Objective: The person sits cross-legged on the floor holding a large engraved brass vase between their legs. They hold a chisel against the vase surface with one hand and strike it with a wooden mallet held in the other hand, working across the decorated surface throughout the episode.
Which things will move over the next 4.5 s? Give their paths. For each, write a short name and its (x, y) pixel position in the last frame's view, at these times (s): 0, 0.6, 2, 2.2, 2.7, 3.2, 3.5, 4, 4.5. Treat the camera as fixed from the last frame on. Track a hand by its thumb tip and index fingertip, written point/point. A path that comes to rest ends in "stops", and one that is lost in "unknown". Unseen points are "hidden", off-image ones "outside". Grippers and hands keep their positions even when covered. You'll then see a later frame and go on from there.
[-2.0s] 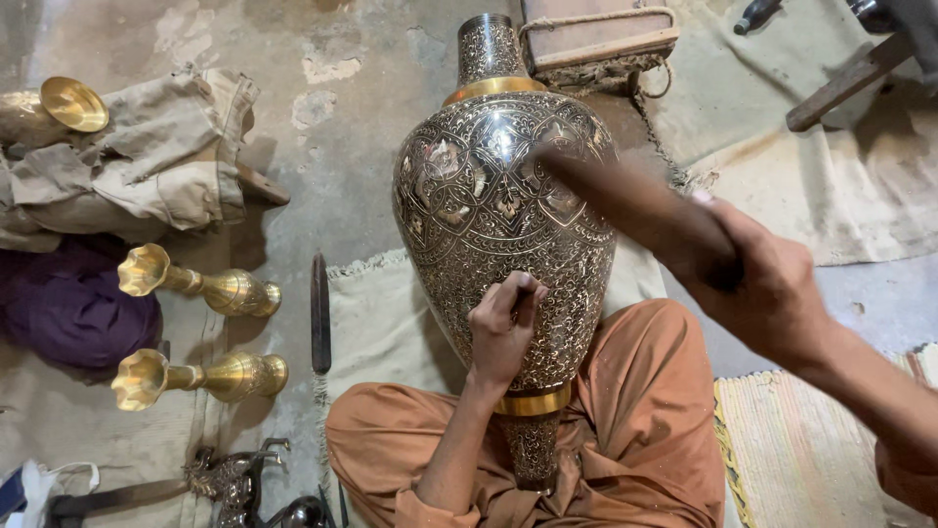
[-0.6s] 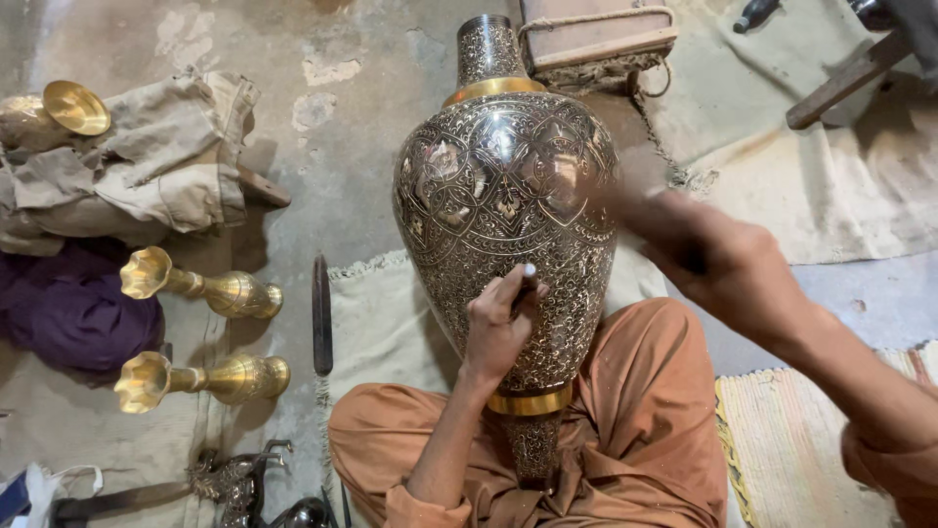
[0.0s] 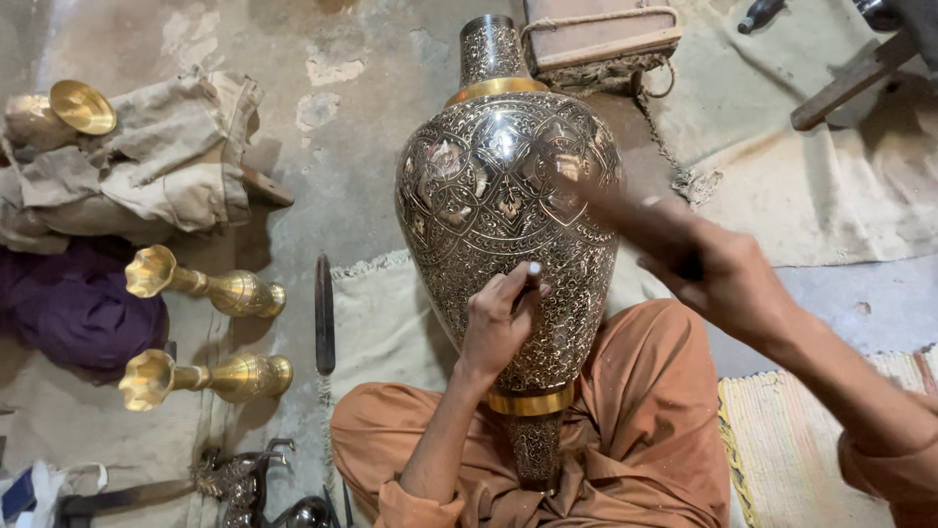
dark wooden mallet stick: (630, 220) (619, 248) (625, 237) (596, 224) (535, 246) (566, 247) (558, 249) (537, 240) (544, 216)
small engraving chisel: (529, 279) (523, 285) (521, 293) stops
right hand: (654, 266)/(658, 202) (715, 276)/(691, 230) (735, 238)/(690, 203) (723, 222)/(699, 179) (670, 235)/(637, 173) (666, 224)/(628, 179) (668, 221)/(619, 192) (658, 231)/(628, 181) (665, 220)/(683, 155)

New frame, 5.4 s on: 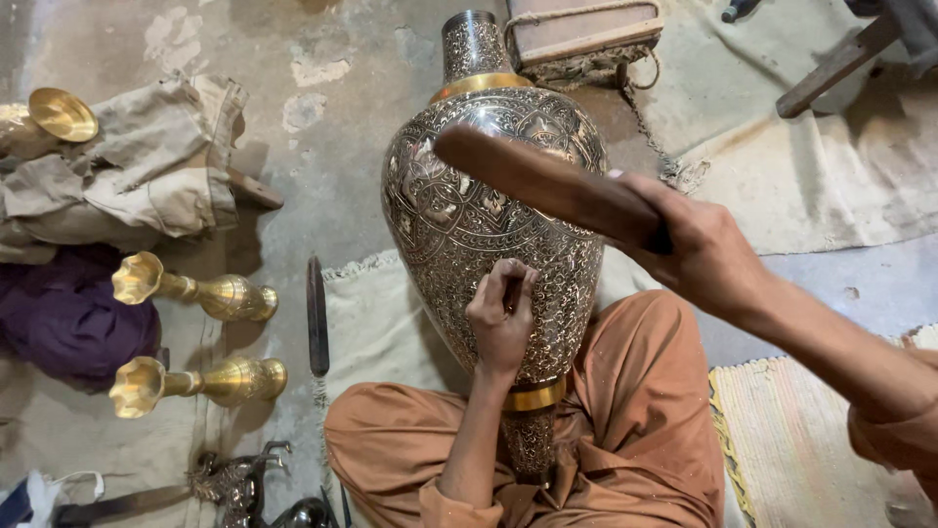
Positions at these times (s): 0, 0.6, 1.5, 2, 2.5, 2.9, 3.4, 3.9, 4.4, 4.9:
dark wooden mallet stick: (554, 186) (583, 227) (565, 167) (584, 234) (602, 214) (547, 244) (538, 179) (541, 221) (632, 237) (639, 185)
small engraving chisel: (511, 287) (507, 284) (506, 284) (503, 284) (507, 281) (505, 288) (506, 280) (507, 278) (530, 237) (533, 228)
left hand: (531, 275)/(523, 267) (528, 272)/(524, 261) (527, 269)/(519, 264) (521, 270)/(518, 261) (527, 266)/(518, 260) (519, 267)/(511, 259) (523, 267)/(515, 259) (525, 265)/(517, 255) (544, 253)/(544, 225) (538, 247)/(541, 214)
right hand: (628, 233)/(626, 169) (699, 237)/(661, 196) (647, 216)/(657, 145) (701, 220)/(654, 188) (707, 200)/(667, 167) (663, 211)/(616, 176) (643, 216)/(645, 144) (652, 226)/(619, 174) (683, 276)/(686, 231) (690, 227)/(702, 181)

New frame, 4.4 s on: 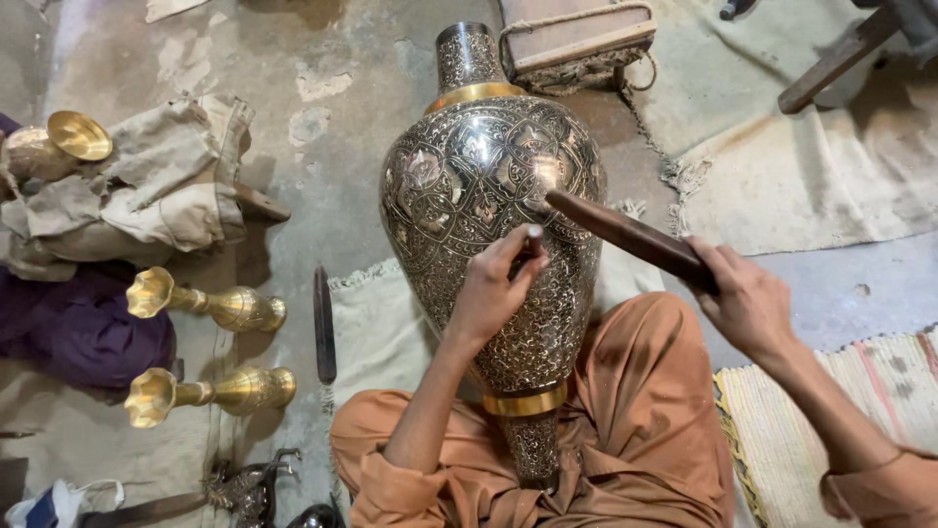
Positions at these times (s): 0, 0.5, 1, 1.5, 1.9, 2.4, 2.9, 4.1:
dark wooden mallet stick: (633, 239) (637, 187) (596, 213) (720, 116) (657, 147) (649, 204) (749, 127) (779, 137)
small engraving chisel: (529, 242) (533, 233) (534, 238) (537, 233) (542, 233) (543, 235) (546, 234) (549, 240)
right hand: (686, 278)/(686, 232) (689, 229)/(699, 182) (687, 229)/(662, 189) (670, 216)/(707, 173) (658, 226)/(691, 167) (658, 247)/(668, 195) (677, 221)/(719, 198) (675, 231)/(715, 184)

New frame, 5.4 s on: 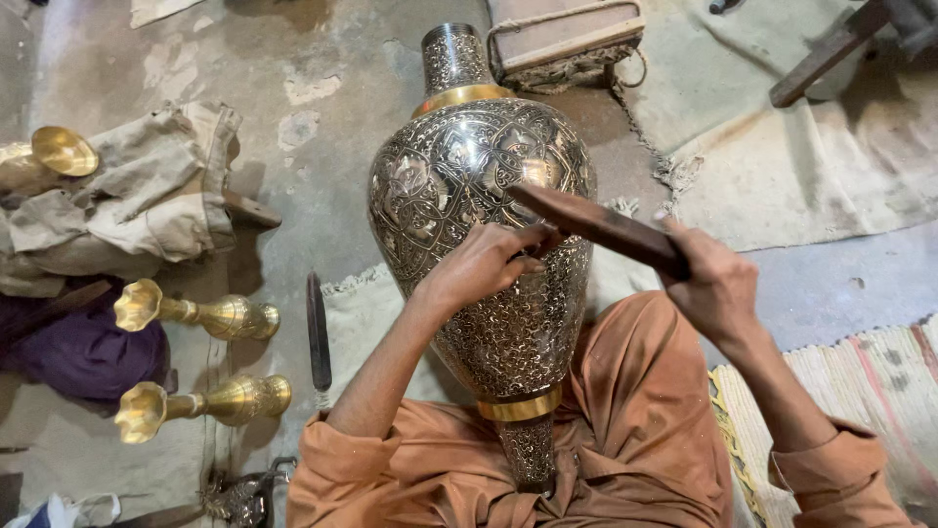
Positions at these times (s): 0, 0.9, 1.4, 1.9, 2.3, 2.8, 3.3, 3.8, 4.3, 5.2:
dark wooden mallet stick: (601, 227) (656, 205) (665, 232) (751, 167) (685, 221) (663, 312) (659, 341) (750, 282) (709, 283) (648, 181)
small engraving chisel: (548, 242) (553, 242) (553, 242) (553, 245) (554, 243) (393, 291) (385, 331) (457, 316) (511, 272) (520, 269)
left hand: (538, 266)/(557, 232) (547, 267)/(567, 228) (544, 268)/(566, 236) (543, 270)/(562, 237) (546, 265)/(565, 238) (417, 286)/(404, 280) (399, 316)/(386, 308) (487, 319)/(472, 315) (532, 286)/(523, 266) (526, 283)/(524, 257)
right hand: (655, 257)/(661, 217) (659, 257)/(703, 212) (665, 261)/(686, 228) (668, 258)/(697, 242) (665, 264)/(690, 232) (643, 362)/(670, 351) (658, 383)/(686, 357) (708, 365)/(714, 331) (711, 360)/(716, 326) (668, 233)/(709, 176)

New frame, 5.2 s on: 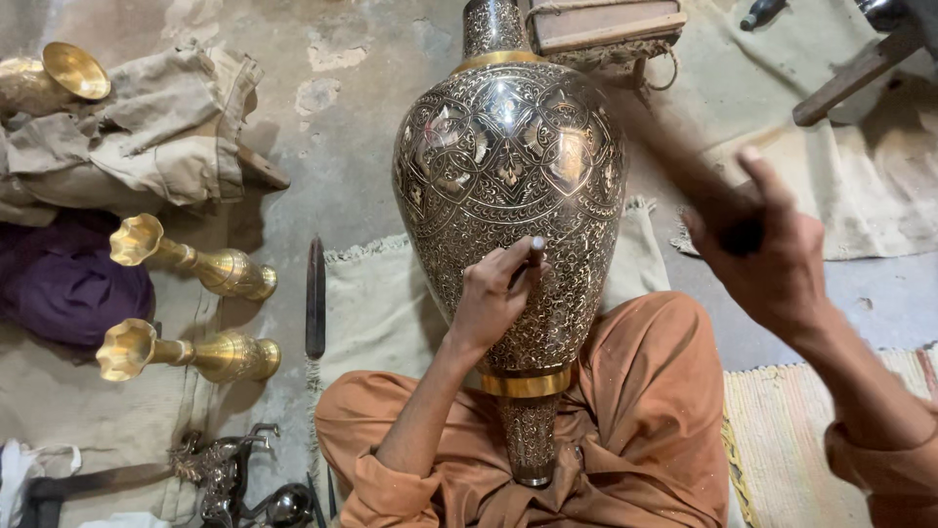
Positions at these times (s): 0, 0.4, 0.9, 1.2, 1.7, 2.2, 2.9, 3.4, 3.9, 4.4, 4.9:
dark wooden mallet stick: (682, 169) (794, 127) (626, 227) (612, 239) (620, 216) (589, 235) (624, 232) (624, 203) (579, 244) (645, 242) (797, 202)
small engraving chisel: (535, 252) (536, 252) (538, 249) (538, 256) (514, 286) (515, 285) (519, 272) (524, 270) (524, 274) (537, 268) (548, 268)
left hand: (539, 267)/(540, 239) (540, 270)/(540, 244) (538, 267)/(540, 238) (542, 270)/(543, 249) (540, 276)/(530, 272) (540, 277)/(531, 270) (538, 284)/(528, 263) (535, 283)/(530, 259) (533, 278)/(534, 248) (543, 283)/(542, 253) (543, 283)/(559, 256)
right hand: (694, 224)/(747, 166) (690, 231)/(725, 202) (681, 257)/(677, 212) (706, 264)/(685, 221) (724, 218)/(707, 196) (685, 243)/(659, 205) (720, 235)/(692, 201) (710, 227)/(719, 170) (692, 243)/(652, 209) (718, 276)/(713, 236) (721, 267)/(759, 262)

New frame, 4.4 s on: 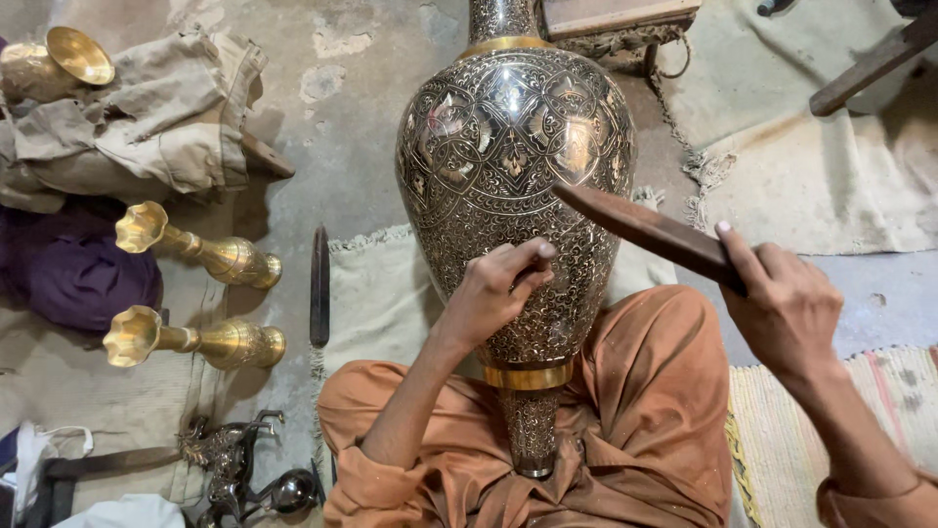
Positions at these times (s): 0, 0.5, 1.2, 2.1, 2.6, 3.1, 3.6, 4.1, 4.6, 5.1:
dark wooden mallet stick: (652, 235) (810, 195) (752, 231) (667, 243) (633, 226) (578, 235) (557, 237) (619, 217) (577, 251) (564, 245)
small engraving chisel: (541, 260) (552, 259) (561, 261) (529, 253) (519, 288) (515, 290) stops
left hand: (547, 275)/(546, 245) (547, 275)/(563, 248) (547, 276)/(571, 249) (542, 265)/(537, 248) (541, 280)/(534, 272) stops
right hand: (726, 270)/(721, 229) (729, 261)/(768, 256) (695, 273)/(726, 269) (722, 289)/(730, 242) (737, 246)/(715, 206) (710, 216)/(656, 184) (690, 216)/(645, 192) (739, 211)/(693, 181) (699, 220)/(657, 194) (678, 235)/(630, 201)

